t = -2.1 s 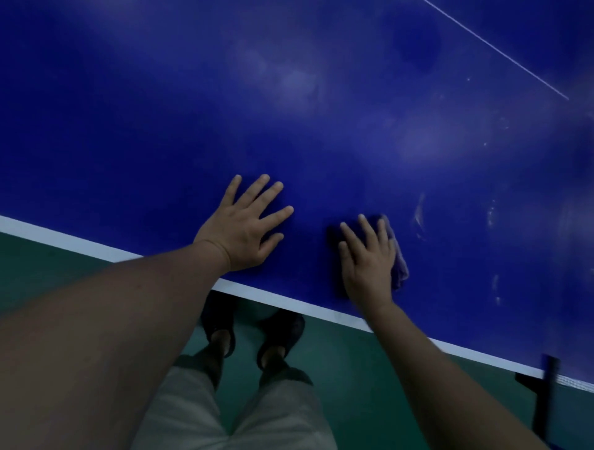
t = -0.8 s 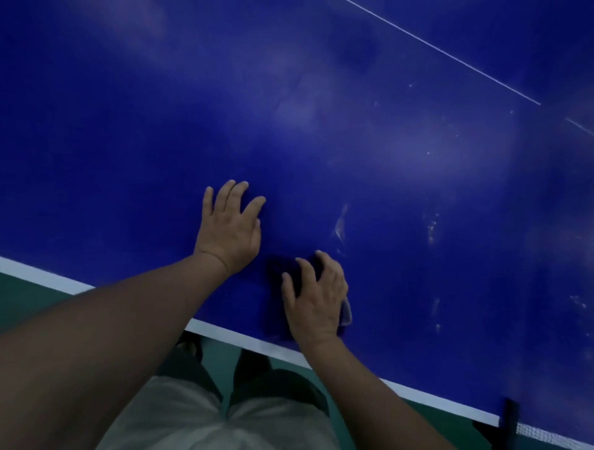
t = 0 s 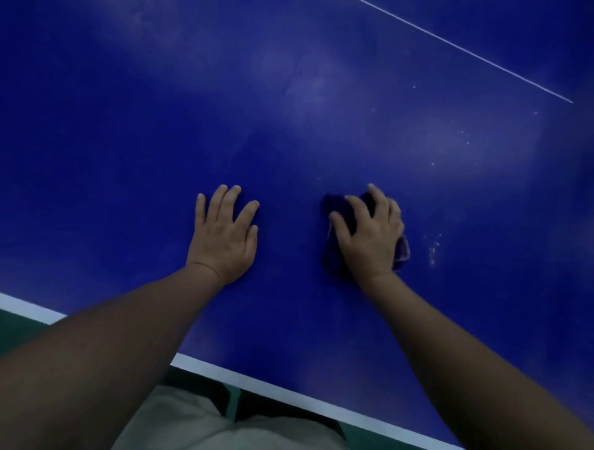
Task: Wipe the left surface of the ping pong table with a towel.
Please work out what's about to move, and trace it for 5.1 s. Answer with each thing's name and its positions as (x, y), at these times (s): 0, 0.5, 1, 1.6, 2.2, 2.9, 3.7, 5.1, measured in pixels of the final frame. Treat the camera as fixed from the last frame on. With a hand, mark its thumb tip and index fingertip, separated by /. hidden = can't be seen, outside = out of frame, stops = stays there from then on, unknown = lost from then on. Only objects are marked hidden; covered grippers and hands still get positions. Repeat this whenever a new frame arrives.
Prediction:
dark purple towel: (364, 234) (351, 190) (347, 151) (370, 148) (376, 141) (377, 65) (414, 112) (471, 104)
left hand: (253, 226)/(249, 204) (242, 182)/(241, 161) (259, 133)/(256, 114) (258, 128)/(256, 119) (337, 57)/(325, 44) (338, 52)/(326, 40) (344, 70)/(341, 58) (384, 139)/(369, 112)
right hand: (337, 215)/(351, 202) (324, 166)/(338, 157) (322, 125)/(332, 116) (354, 119)/(365, 117) (354, 115)/(362, 111) (357, 29)/(364, 33) (401, 82)/(409, 81) (452, 77)/(449, 73)

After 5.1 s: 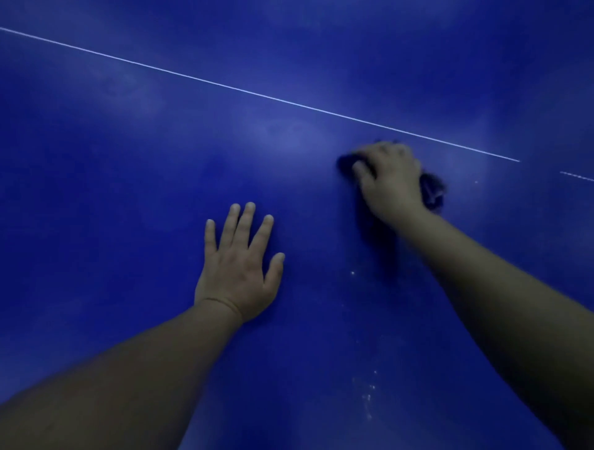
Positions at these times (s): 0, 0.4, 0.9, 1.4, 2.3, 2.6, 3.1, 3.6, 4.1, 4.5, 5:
dark purple towel: (390, 186) (404, 202) (394, 220) (396, 295) outside (336, 379) outside outside outside outside outside
left hand: (279, 254)/(264, 217) (276, 252)/(264, 217) (275, 253)/(263, 219) (278, 257)/(265, 219) (219, 448)/(227, 390) outside/(221, 395) outside/(210, 412) outside outside outside outside
right hand: (360, 161)/(358, 153) (373, 168)/(375, 160) (361, 188)/(362, 178) (352, 279)/(350, 265) outside (289, 353)/(292, 331) outside/(257, 423) outside outside outside outside

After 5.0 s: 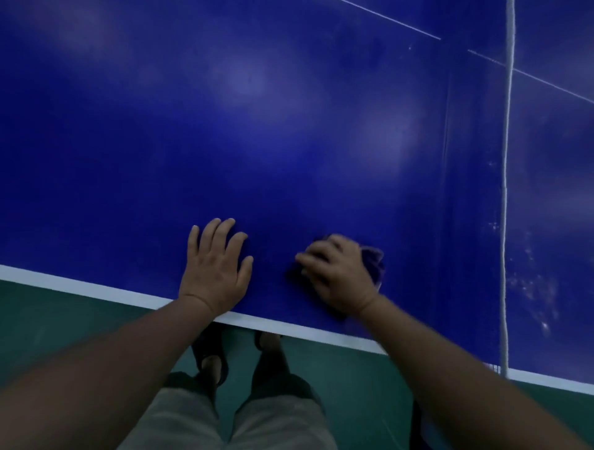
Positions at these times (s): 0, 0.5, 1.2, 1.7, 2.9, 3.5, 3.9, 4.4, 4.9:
dark purple towel: (341, 273) (314, 258) (340, 212) (335, 162) (361, 63) (419, 52) (431, 64) (442, 66) (418, 112)
left hand: (247, 258)/(238, 241) (246, 254)/(238, 239) (248, 259)/(237, 237) (259, 179)/(256, 164) (336, 72)/(330, 52) (355, 69)/(340, 48) stops
right hand: (306, 266)/(303, 252) (273, 262)/(266, 248) (304, 194)/(305, 181) (305, 143)/(309, 134) (339, 36)/(342, 33) (421, 15)/(424, 22) (422, 31)/(424, 33) (436, 33)/(438, 36) (393, 97)/(392, 89)

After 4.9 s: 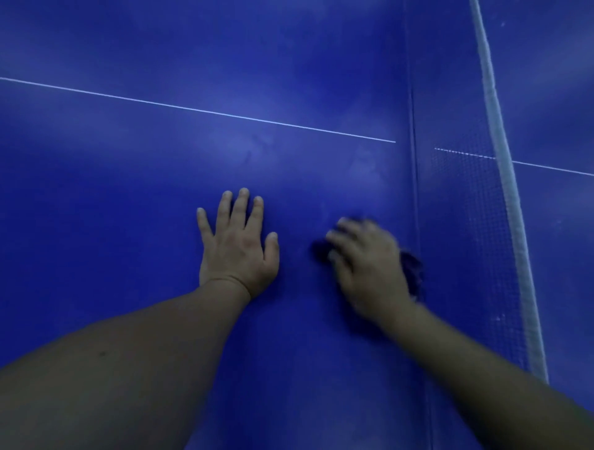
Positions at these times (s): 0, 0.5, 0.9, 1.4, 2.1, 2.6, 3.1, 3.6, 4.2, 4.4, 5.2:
dark purple towel: (373, 271) (357, 281) (344, 312) (361, 214) (367, 314) (357, 449) outside outside outside outside outside
left hand: (271, 232)/(254, 196) (267, 232)/(253, 196) (266, 231)/(253, 196) (274, 237)/(263, 203) (266, 331)/(268, 284) (246, 446)/(236, 390) (244, 449)/(235, 391) outside/(241, 405) outside outside outside
right hand: (333, 251)/(333, 235) (317, 271)/(314, 251) (299, 304)/(295, 283) (330, 189)/(332, 170) (327, 286)/(330, 263) (312, 447)/(302, 413) outside/(313, 447) outside outside outside outside

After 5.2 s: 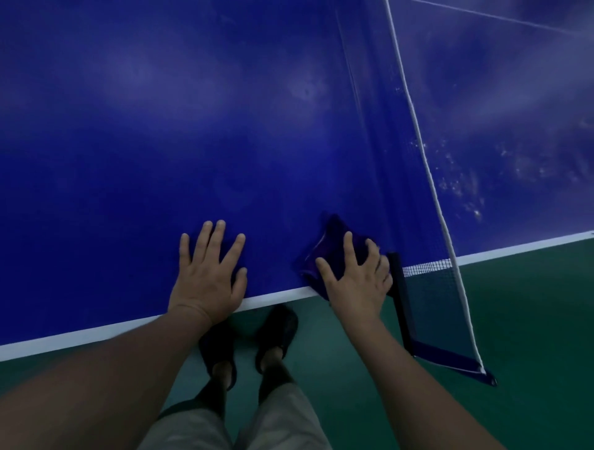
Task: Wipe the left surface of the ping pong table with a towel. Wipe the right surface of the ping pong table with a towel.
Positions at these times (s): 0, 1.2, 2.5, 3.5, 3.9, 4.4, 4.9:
dark purple towel: (342, 260) (322, 342) (543, 408) (432, 203) (432, 223) (438, 222) (430, 193)
left hand: (242, 270)/(235, 237) (256, 295)/(246, 258) (490, 371)/(478, 341) (436, 264)/(405, 269) (429, 273)/(403, 273) (434, 274)/(405, 276) (431, 265)/(405, 269)
right hand: (322, 259)/(352, 234) (310, 357)/(317, 312) (539, 404)/(534, 372) (432, 225)/(409, 209) (434, 248)/(410, 240) (436, 245)/(417, 240) (419, 211)/(401, 202)

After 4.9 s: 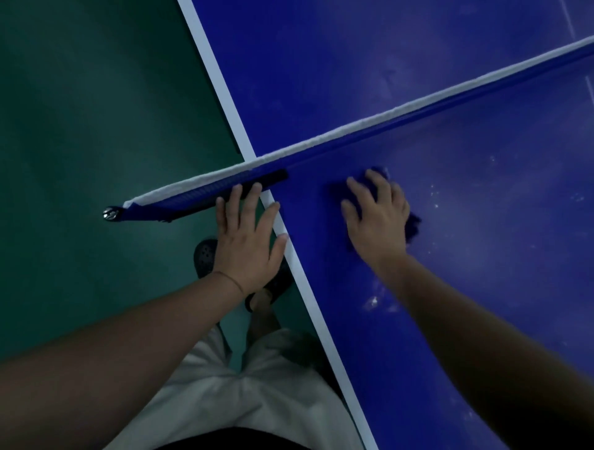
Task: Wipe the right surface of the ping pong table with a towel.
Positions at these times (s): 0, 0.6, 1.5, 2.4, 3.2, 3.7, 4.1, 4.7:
dark purple towel: (375, 210) (333, 204) (401, 181) (484, 161) (535, 132) (570, 112) (581, 99) (583, 131)
left hand: (281, 228)/(269, 200) (286, 214)/(281, 190) (324, 221)/(323, 187) (382, 167)/(383, 158) (413, 162)/(415, 147) (486, 141)/(491, 128) (517, 130)/(527, 114) (512, 132)/(521, 126)
right hand: (347, 200)/(352, 179) (300, 196)/(304, 176) (377, 166)/(380, 146) (468, 139)/(477, 124) (527, 108)/(535, 97) (568, 83)/(575, 75) (577, 71)/(582, 64) (587, 105)/outside

